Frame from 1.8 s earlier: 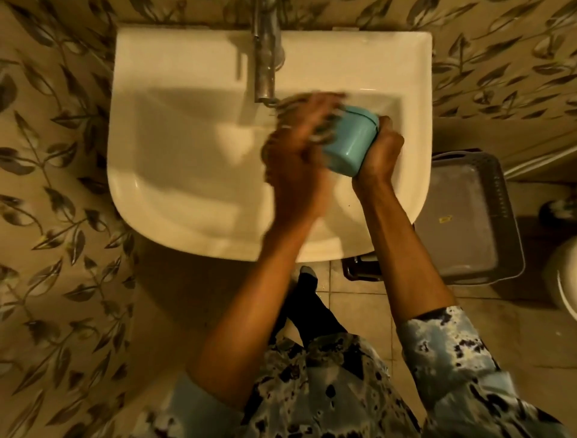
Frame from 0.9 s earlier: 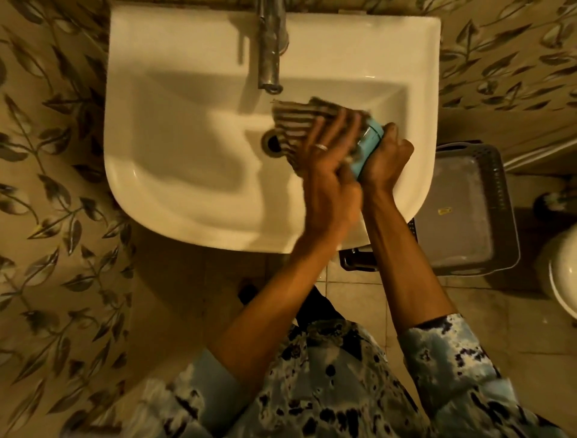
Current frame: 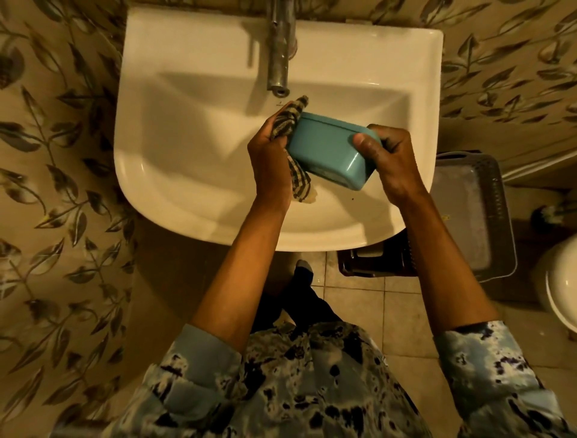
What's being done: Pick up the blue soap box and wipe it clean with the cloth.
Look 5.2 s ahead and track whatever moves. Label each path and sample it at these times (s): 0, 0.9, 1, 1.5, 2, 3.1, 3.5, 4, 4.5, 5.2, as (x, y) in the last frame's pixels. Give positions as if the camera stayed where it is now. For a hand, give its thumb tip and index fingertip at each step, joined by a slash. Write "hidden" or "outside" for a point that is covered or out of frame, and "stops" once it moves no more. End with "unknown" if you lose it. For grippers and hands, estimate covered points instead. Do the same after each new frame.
blue plastic soap box: (332, 150) (338, 146) (341, 148) (347, 136) (342, 162) (333, 160) (340, 158) (354, 144) (357, 143) (345, 164)
checked cloth: (292, 144) (305, 123) (307, 120) (316, 145) (323, 139) (325, 117) (322, 154) (336, 172) (332, 176) (318, 153)
right hand: (353, 133)/(352, 151) (367, 111)/(354, 138) (366, 111)/(359, 140) (383, 122)/(371, 146) (369, 133)/(365, 159) (361, 137)/(336, 139) (354, 150)/(336, 153) (378, 151)/(353, 152) (380, 141)/(358, 147) (362, 148)/(350, 159)

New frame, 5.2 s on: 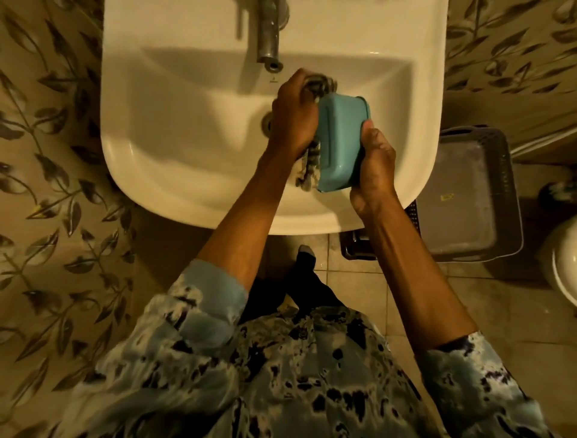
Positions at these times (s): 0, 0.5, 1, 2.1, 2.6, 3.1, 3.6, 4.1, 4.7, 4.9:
blue plastic soap box: (343, 141) (364, 115) (324, 137) (330, 113) (319, 111) (330, 125) (331, 117) (350, 152) (335, 140) (347, 133)
checked cloth: (314, 131) (344, 186) (278, 196) (307, 124) (301, 141) (319, 169) (363, 162) (340, 182) (372, 181) (365, 178)
left hand: (304, 99)/(321, 91) (316, 159)/(326, 134) (303, 145)/(294, 128) (313, 89)/(300, 78) (334, 113)/(328, 103) (360, 130)/(364, 126) (369, 127)/(379, 136) (344, 135)/(333, 117) (374, 137)/(383, 118) (367, 171)/(378, 172)
right hand: (360, 123)/(347, 135) (382, 111)/(370, 115) (334, 176)/(324, 166) (346, 128)/(354, 88) (344, 121)/(351, 97) (358, 130)/(363, 108) (374, 127)/(371, 108) (380, 152)/(376, 128) (388, 123)/(365, 116) (397, 100)/(364, 111)

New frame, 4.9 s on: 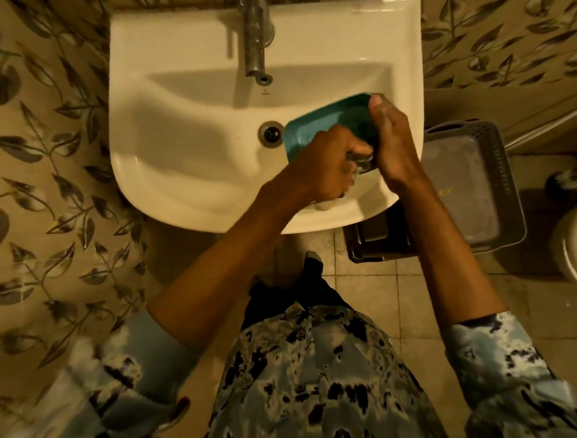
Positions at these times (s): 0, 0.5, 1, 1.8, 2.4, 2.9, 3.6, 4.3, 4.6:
blue plastic soap box: (332, 132) (323, 140) (343, 165) (329, 144) (355, 153) (371, 155) (343, 155) (325, 147) (344, 148)
checked cloth: (352, 172) (327, 209) (272, 174) (329, 148) (335, 146) (302, 148) (331, 215) (354, 202) (337, 185)
left hand: (352, 164)/(364, 166) (341, 166)/(343, 161) (304, 188)/(299, 191) (310, 129)/(339, 119) (320, 124)/(342, 118) (346, 176)/(364, 169) (343, 184)/(357, 180) (361, 160)/(372, 162) (331, 151)/(323, 138)
right hand: (373, 97)/(346, 110) (359, 107)/(341, 107) (346, 118)/(337, 124) (372, 116)/(354, 104) (381, 117)/(364, 109) (379, 105)/(376, 131) (370, 119)/(363, 121) (369, 113)/(350, 125) (371, 113)/(354, 116)

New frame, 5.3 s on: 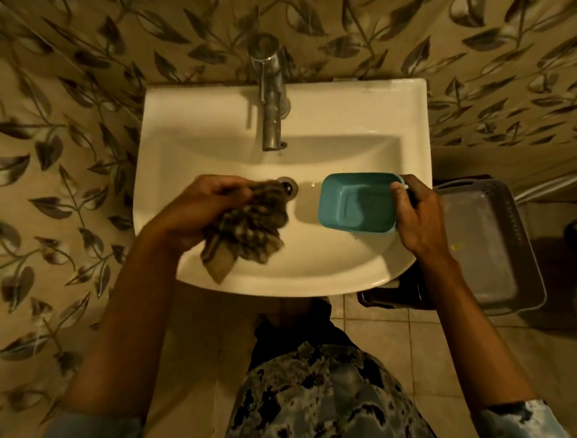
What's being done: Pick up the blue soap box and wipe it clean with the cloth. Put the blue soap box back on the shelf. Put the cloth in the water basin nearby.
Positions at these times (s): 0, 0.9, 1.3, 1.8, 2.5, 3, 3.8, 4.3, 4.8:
blue plastic soap box: (361, 202) (329, 196) (340, 133) outside outside outside stops
checked cloth: (247, 226) (223, 102) (223, 102) (223, 102) (223, 102) (223, 102) (223, 102) (221, 94) (153, 135)
left hand: (249, 191)/(261, 187) (227, 131)/(233, 119) (307, 171)/(282, 106) outside outside outside (218, 116)/(192, 110) (208, 82)/(207, 76) (182, 101)/(194, 44)
right hand: (397, 181)/(384, 182) (371, 171)/(358, 193) (400, 88)/(381, 98) unknown

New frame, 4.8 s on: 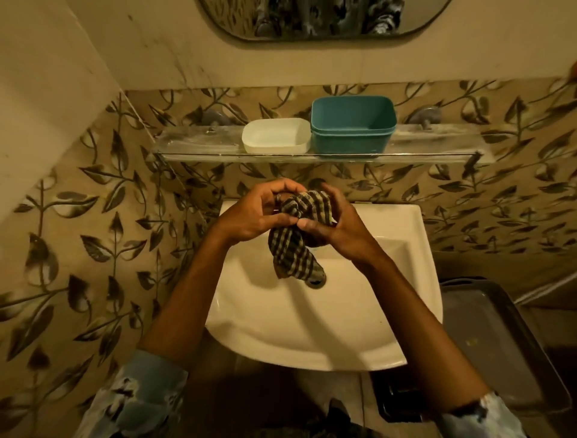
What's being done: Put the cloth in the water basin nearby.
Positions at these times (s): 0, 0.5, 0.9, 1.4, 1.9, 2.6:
checked cloth: (298, 233) (308, 271) (346, 344) (490, 343) (547, 324) (515, 341)
left hand: (301, 217)/(308, 192) (306, 250)/(305, 236) (305, 305)/(309, 290) (436, 269)/(441, 269) (505, 284)/(510, 288) (462, 316)/(459, 306)
right hand: (299, 224)/(311, 192) (349, 212)/(342, 226) (388, 280)/(402, 292) (576, 361)/outside outside (512, 389)/(509, 387)

